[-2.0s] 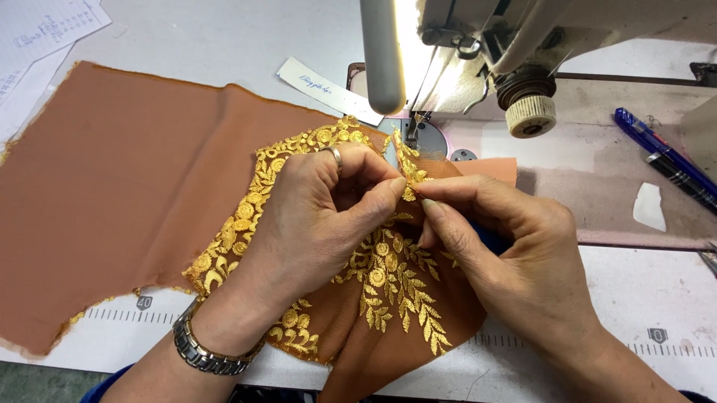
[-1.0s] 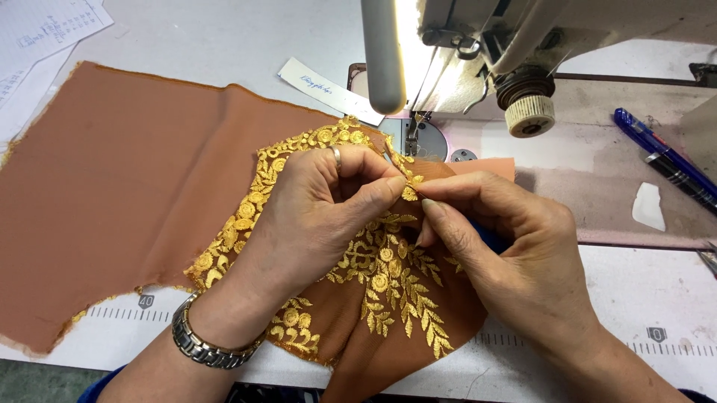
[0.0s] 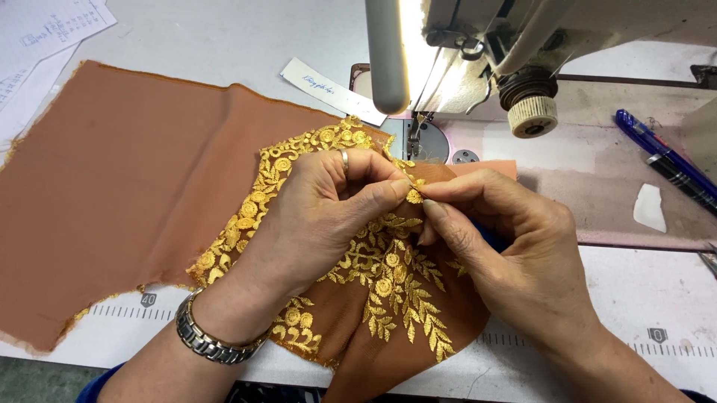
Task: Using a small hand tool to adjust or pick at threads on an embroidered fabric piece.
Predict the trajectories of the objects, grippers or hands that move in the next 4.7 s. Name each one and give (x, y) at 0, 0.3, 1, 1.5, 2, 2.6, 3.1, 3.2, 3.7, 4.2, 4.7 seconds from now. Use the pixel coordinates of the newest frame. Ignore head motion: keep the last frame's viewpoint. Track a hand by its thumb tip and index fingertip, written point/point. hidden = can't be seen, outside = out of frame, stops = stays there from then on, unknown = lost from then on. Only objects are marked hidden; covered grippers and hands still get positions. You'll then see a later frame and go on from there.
blue-handled seam ripper: (483, 229) (505, 232) hidden hidden hidden hidden (488, 232) stops
left hand: (407, 182)/(411, 202) (404, 173)/(402, 194) (385, 164)/(408, 193) (384, 161)/(404, 196) (393, 164)/(402, 201) (389, 164)/(401, 186) (395, 174)/(404, 188) stops
right hand: (428, 210)/(418, 202) (453, 193)/(432, 175) unknown

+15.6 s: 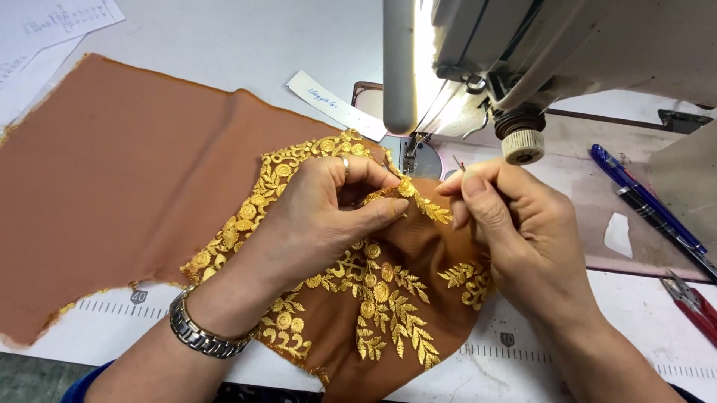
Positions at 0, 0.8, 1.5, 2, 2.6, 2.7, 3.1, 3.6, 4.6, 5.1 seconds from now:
blue-handled seam ripper: (475, 197) (497, 200) (512, 182) (498, 203) (477, 235) (477, 235) (478, 237) (478, 240) (469, 240) (472, 240)
left hand: (405, 203)/(403, 204) (406, 200)/(414, 205) (384, 179)/(393, 195) (386, 176)/(394, 191) (394, 179)/(401, 198) (392, 179)/(400, 197) (390, 181)/(398, 198) (393, 183)/(397, 204) (395, 181)/(400, 198) (398, 184)/(405, 202)
right hand: (468, 181)/(441, 196) (433, 193)/(436, 184) (475, 165)/(475, 181) (439, 218)/(405, 200) (426, 206)/(399, 181) (430, 206)/(401, 183) (427, 209)/(400, 185) (427, 213)/(402, 187) (420, 212)/(402, 189) (420, 217)/(407, 192)

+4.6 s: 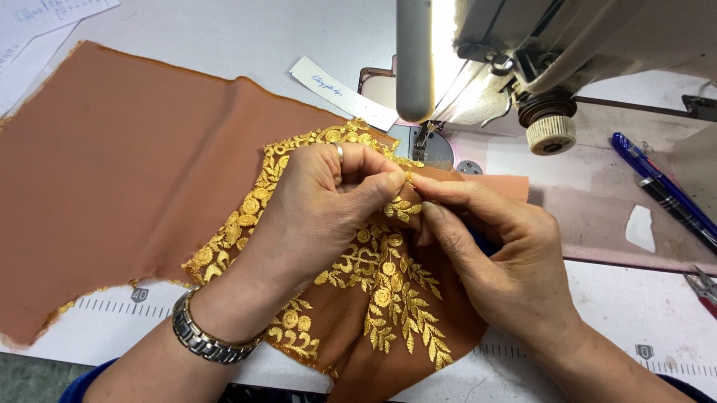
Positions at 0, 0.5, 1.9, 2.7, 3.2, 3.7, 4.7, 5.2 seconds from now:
blue-handled seam ripper: (482, 238) (484, 238) (526, 191) (518, 193) (535, 180) (489, 216) (491, 215) (495, 219)
left hand: (403, 177)/(408, 194) (405, 179)/(413, 199) (415, 189)/(415, 209) (424, 208)/(409, 208) (418, 205)/(411, 206) (423, 206)/(434, 202) (432, 230)/(425, 205) (393, 205)/(403, 202)
right hand: (428, 209)/(410, 185) (429, 214)/(415, 188) (481, 182)/(465, 185) (472, 183)/(475, 202) (493, 170)/(485, 195) (442, 207)/(429, 194) (431, 216)/(428, 208) (436, 221)/(439, 220)

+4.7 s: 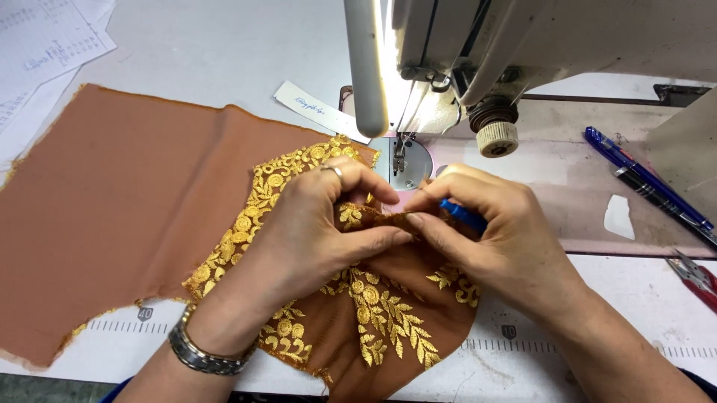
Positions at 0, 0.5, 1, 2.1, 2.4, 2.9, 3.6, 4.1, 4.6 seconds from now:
blue-handled seam ripper: (462, 214) (464, 217) (445, 225) (481, 230) stops
left hand: (409, 232)/(401, 209) (371, 212)/(379, 207) (369, 208)/(369, 214) (377, 200)/(362, 213) (380, 200)/(363, 213) (380, 200)/(365, 214) (377, 201)/(363, 214) (378, 202)/(363, 215) (380, 207)/(378, 201)
right hand: (406, 219)/(404, 212) (410, 223)/(412, 222) (400, 234)/(394, 227) (425, 217)/(424, 230) (423, 212)/(414, 222) (424, 213)/(427, 225) (422, 210)/(414, 224) (420, 210)/(408, 225) (422, 211)/(412, 219)

